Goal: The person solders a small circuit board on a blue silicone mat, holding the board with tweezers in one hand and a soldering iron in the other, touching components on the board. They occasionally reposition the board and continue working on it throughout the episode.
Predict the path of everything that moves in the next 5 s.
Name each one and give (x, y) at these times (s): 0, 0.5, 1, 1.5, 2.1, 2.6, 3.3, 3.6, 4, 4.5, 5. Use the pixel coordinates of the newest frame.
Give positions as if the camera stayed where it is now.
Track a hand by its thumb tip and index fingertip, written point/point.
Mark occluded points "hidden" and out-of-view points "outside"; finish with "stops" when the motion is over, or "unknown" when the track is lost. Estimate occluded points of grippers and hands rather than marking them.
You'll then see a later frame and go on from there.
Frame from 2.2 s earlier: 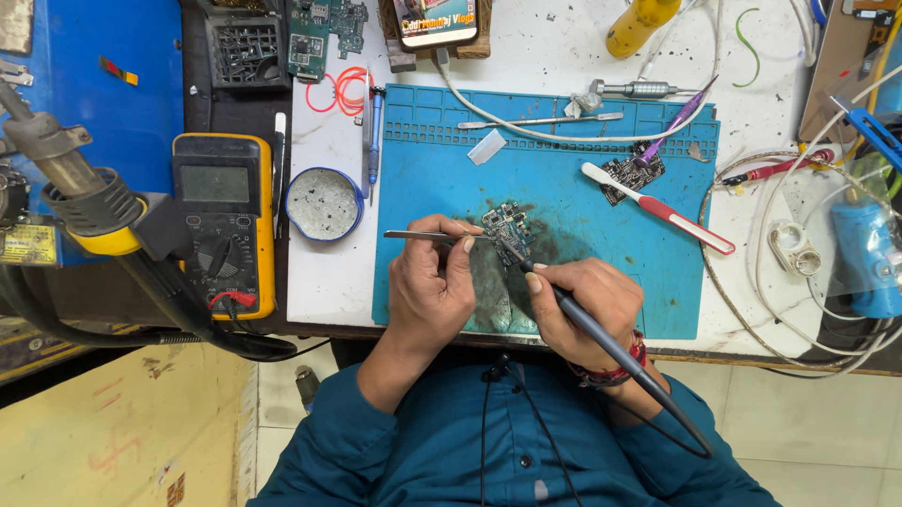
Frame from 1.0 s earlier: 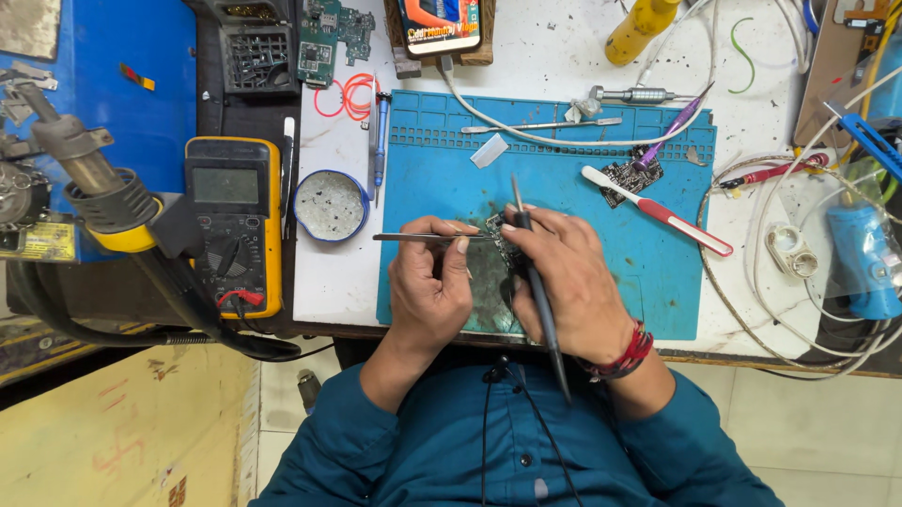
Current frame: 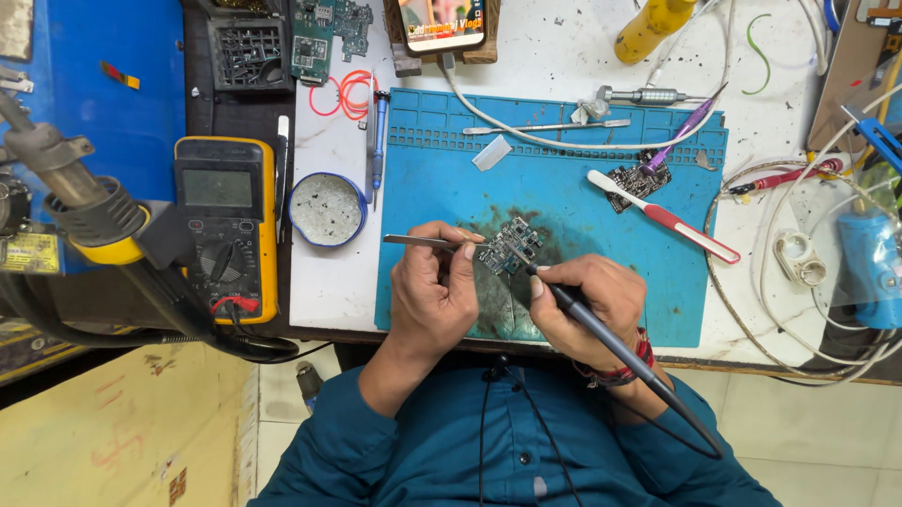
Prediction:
dark grey soldering iron: (603, 335) (604, 336) (604, 335) (601, 333) (598, 334) (538, 298) (584, 294) (624, 321) (612, 324) stops
right hand: (537, 281)/(548, 272) (534, 283)/(544, 274) (534, 281)/(543, 274) (533, 282)/(542, 272) (532, 281)/(539, 271) (504, 265)/(509, 226) (540, 254)/(563, 230) (550, 267)/(556, 266) (535, 269)/(543, 267) stops

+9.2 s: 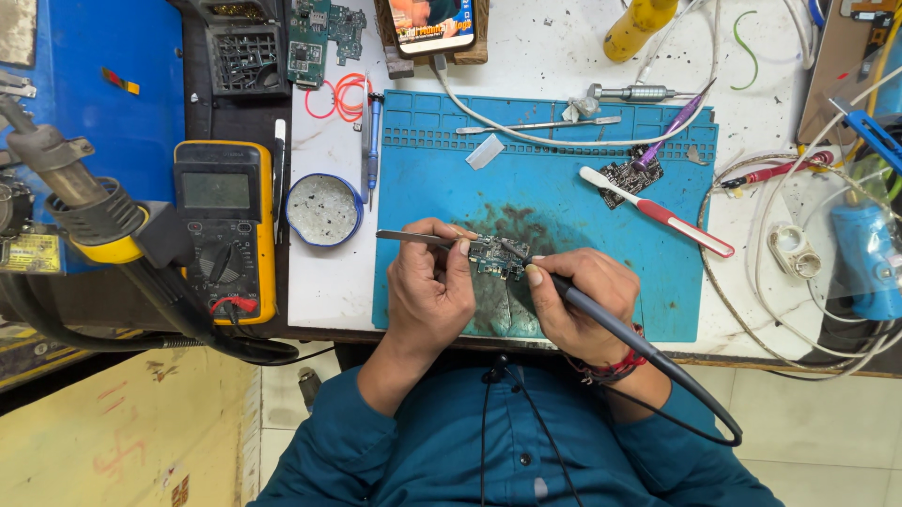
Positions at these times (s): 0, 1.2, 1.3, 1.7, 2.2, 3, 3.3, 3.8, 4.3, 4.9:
right hand: (531, 266)/(541, 267) (529, 267)/(539, 266) (528, 267)/(538, 266) (534, 268)/(544, 268) (529, 272)/(540, 270) (530, 269)/(540, 267) (531, 269)/(540, 269) (528, 271)/(539, 270) (527, 270)/(539, 271) (531, 269)/(555, 253)

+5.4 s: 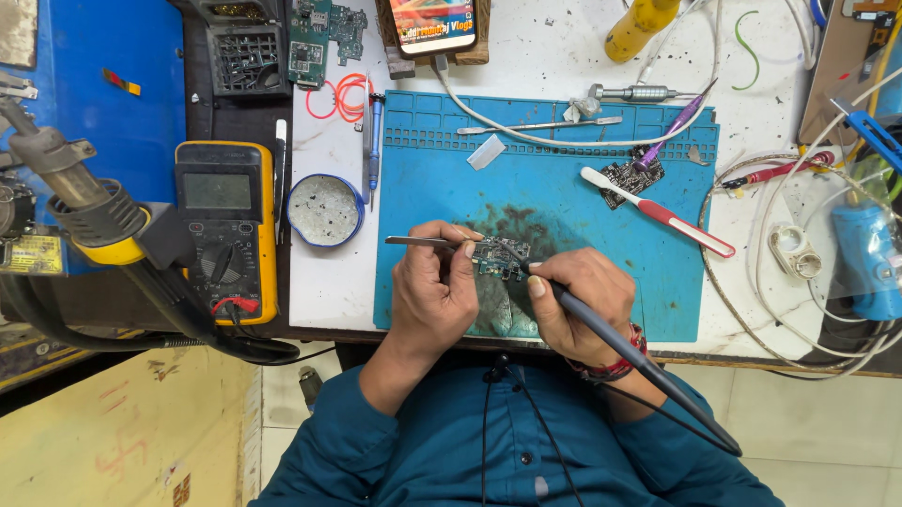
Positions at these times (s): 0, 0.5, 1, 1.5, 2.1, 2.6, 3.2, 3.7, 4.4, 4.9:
metal tweezers: (438, 242) (439, 243) (440, 242) (434, 235) (265, 230) (279, 217) (260, 225) (279, 223) (413, 233) (432, 237)
dark grey soldering iron: (606, 332) (601, 331) (603, 332) (568, 307) (539, 286) (538, 286) (556, 282) (551, 287) (612, 303) (609, 308)
left hand: (470, 244)/(456, 231) (472, 244)/(457, 231) (471, 244)/(457, 231) (468, 237)/(454, 225) (297, 210)/(271, 208) (311, 202)/(293, 197) (296, 208)/(273, 208) (322, 211)/(296, 210) (449, 234)/(437, 223) (459, 236)/(449, 228)
right hand: (532, 273)/(539, 269) (529, 273)/(537, 268) (530, 274)/(538, 271) (519, 257)/(530, 233) (497, 257)/(511, 216) (497, 259)/(510, 218) (516, 242)/(541, 206) (509, 247)/(530, 213) (537, 251)/(540, 246) (529, 257)/(533, 252)

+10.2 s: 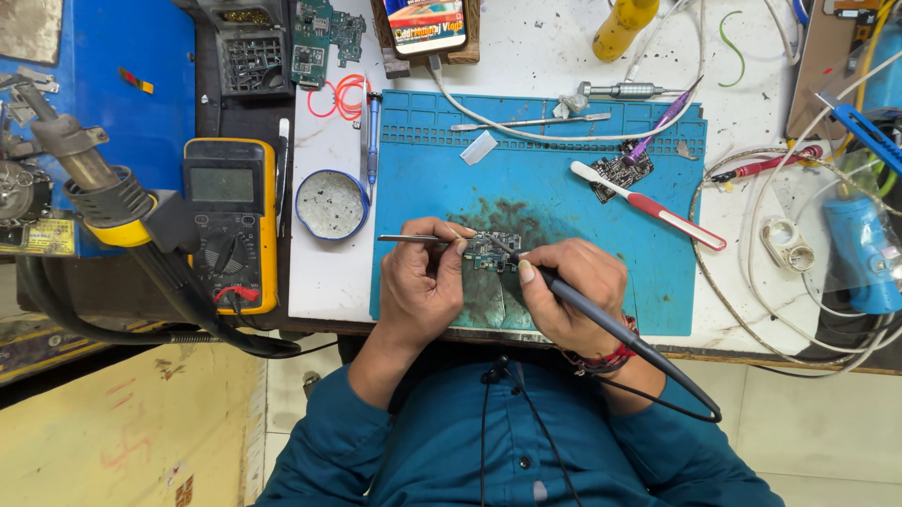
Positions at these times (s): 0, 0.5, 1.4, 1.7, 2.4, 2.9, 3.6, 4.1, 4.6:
dark grey soldering iron: (600, 317) (599, 318) (561, 311) (552, 314) (605, 334) (599, 334) stops
right hand: (524, 260)/(530, 260) (522, 261)/(529, 261) (512, 265)/(519, 232) (507, 279)/(506, 243) (537, 280)/(545, 278) (529, 278)/(535, 276) stops

